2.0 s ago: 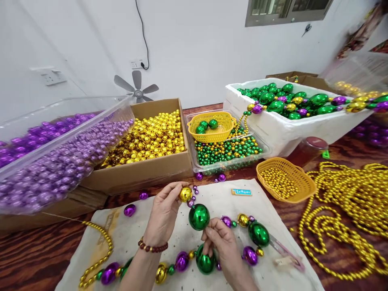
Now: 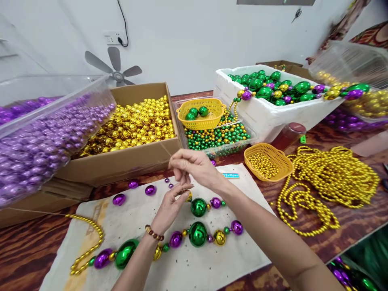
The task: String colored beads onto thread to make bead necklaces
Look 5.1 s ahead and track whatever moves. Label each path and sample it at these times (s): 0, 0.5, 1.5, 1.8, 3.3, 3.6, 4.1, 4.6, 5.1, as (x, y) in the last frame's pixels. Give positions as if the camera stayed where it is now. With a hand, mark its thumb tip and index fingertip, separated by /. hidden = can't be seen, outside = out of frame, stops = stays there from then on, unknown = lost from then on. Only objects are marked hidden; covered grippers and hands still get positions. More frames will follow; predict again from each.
multicolored bead necklace: (198, 234) (199, 234) (175, 247) stops
long beading needle: (167, 151) (191, 83) (205, 162) (218, 168) (176, 153) (131, 194) (145, 211) (148, 205) (155, 199)
small green bead: hidden hidden hidden hidden (165, 156) (125, 184) (122, 189) (143, 197) (163, 211)
medium purple bead: (150, 190) (150, 190) (150, 190) (150, 190) (150, 190) (150, 190) (150, 190) (150, 190) (142, 189)
left hand: (190, 192)/(194, 192) (190, 194)/(193, 194) (176, 186)/(178, 185) (189, 166)/(193, 161) (164, 157)/(167, 151) (124, 184)/(128, 179) (120, 190)/(120, 187) (125, 194)/(130, 187) (149, 188)/(147, 186)
right hand: (173, 162)/(172, 169) (198, 127)/(193, 128) (210, 176)/(207, 173) (219, 183)/(217, 182) (190, 172)/(186, 171) (151, 211)/(148, 215) (157, 225)/(155, 229) (158, 219)/(156, 224) (167, 216)/(166, 221)

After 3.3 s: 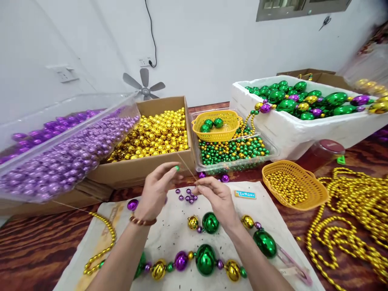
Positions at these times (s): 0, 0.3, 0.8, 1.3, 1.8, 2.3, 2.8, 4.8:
long beading needle: (187, 167) (142, 204) (154, 222) (157, 216) (165, 210) (161, 214) (155, 222) (173, 201)
small green bead: (177, 168) (136, 192) (133, 197) (153, 207) (171, 225) (168, 231) (163, 238) (180, 229)
medium purple bead: (161, 200) (161, 200) (161, 200) (161, 200) (154, 197) (142, 198) (139, 194) (178, 220)
left hand: (176, 170)/(179, 163) (138, 192)/(142, 187) (134, 197)/(135, 194) (138, 201)/(144, 195) (160, 197)/(158, 194) (133, 198)/(136, 193) (131, 193)/(137, 188) (219, 158)/(219, 157)
right hand: (200, 188)/(196, 187) (158, 225)/(155, 229) (163, 240)/(161, 244) (164, 234)/(163, 239) (174, 232)/(173, 236) (171, 238)/(169, 243) (166, 246)/(164, 251) (181, 233)/(179, 240)

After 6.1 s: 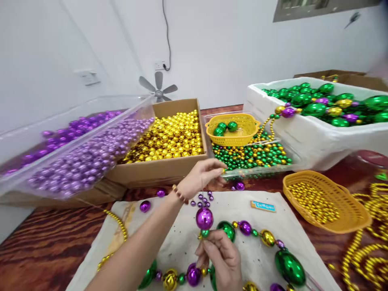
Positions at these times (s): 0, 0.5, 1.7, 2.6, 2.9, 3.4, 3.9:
multicolored bead necklace: (204, 272) (204, 272) (204, 272) (228, 276) (229, 276) (230, 277) (232, 276)
long beading needle: (202, 200) (163, 218) (161, 198) (206, 178) (206, 175) (209, 167) (201, 195)
small green bead: (205, 233) (182, 244) (178, 232) (188, 237) stops
medium purple bead: (204, 218) (173, 233) (171, 220) (180, 229) (180, 230) (184, 232) (184, 232)
small gold bead: (224, 171) (151, 202) (164, 209) hidden hidden hidden (177, 226)
left hand: (223, 171)/(227, 169) (148, 201)/(153, 198) (161, 203)/(166, 202) (189, 212)/(190, 220) (188, 214)/(193, 217) (185, 221)/(190, 220) (173, 221)/(177, 222)
right hand: (207, 240)/(204, 246) (180, 254)/(182, 261) (179, 238)/(179, 214) (195, 194)/(195, 197) (193, 196)/(194, 197) (189, 199)/(187, 199) (189, 215)/(186, 213)

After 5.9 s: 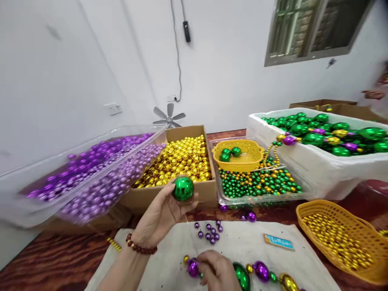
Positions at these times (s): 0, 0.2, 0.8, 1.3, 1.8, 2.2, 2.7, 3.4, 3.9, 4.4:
long beading needle: hidden (191, 234) (180, 244) (180, 245) (181, 246) (183, 250) (180, 249) (184, 247) (188, 216) (194, 213)
large green bead: (183, 189) (161, 211) (162, 214) (161, 215) (162, 220) (164, 226) (160, 222) (174, 233) (198, 244) (203, 240)
left hand: (177, 185)/(185, 179) (155, 208)/(164, 204) (155, 211)/(161, 209) (154, 214)/(159, 206) (157, 221)/(161, 205) (159, 227)/(163, 209) (153, 223)/(158, 209) (169, 232)/(173, 216) (189, 227)/(194, 222) (198, 226)/(200, 223)

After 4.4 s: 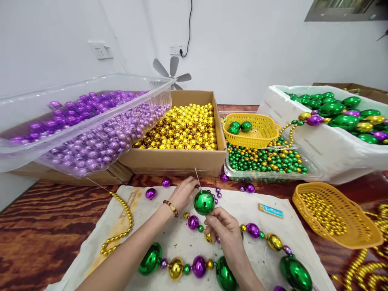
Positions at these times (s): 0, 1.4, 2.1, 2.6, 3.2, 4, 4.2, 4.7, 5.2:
multicolored bead necklace: (226, 273) (226, 273) (226, 273) (225, 278) (225, 276) (222, 277) (223, 277) (208, 267) (208, 267)
long beading needle: (198, 179) (173, 193) (168, 185) (192, 189) (218, 162) (212, 178) (214, 179) (190, 187) (196, 187)
large green bead: (204, 202) (186, 213) (173, 214) (179, 216) (175, 217) (174, 221) stops
small purple bead: hidden (164, 181) (171, 197) hidden hidden hidden hidden (174, 208) (174, 208)
left hand: (199, 190)/(201, 188) (162, 179)/(167, 175) (168, 193)/(173, 193) (193, 196)/(195, 201) (191, 199)/(195, 204) (173, 202)/(176, 204) (171, 200)/(173, 202) (173, 140)/(174, 139) (179, 125)/(178, 121)
right hand: (208, 214)/(207, 221) (194, 223)/(195, 233) (177, 224)/(180, 223) (198, 179)/(197, 182) (207, 178)/(206, 183) (210, 190)/(208, 192) (204, 193)/(203, 196) (188, 208)/(186, 211) (194, 211)/(191, 212)

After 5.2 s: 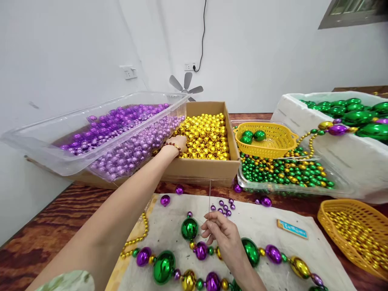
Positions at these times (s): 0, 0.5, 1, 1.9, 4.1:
long beading needle: (210, 196) (206, 201) (196, 207) (192, 217) hidden
medium gold bead: hidden (185, 183) (180, 189) (177, 187) hidden
left hand: (194, 135)/(193, 131) (181, 181)/(187, 175) (176, 185)/(181, 180) (173, 183)/(177, 180) (280, 163)/(279, 162)
right hand: (209, 220)/(206, 222) (211, 223)/(206, 226) (207, 230)/(203, 234) (204, 232)/(200, 240) (212, 226)/(203, 222)

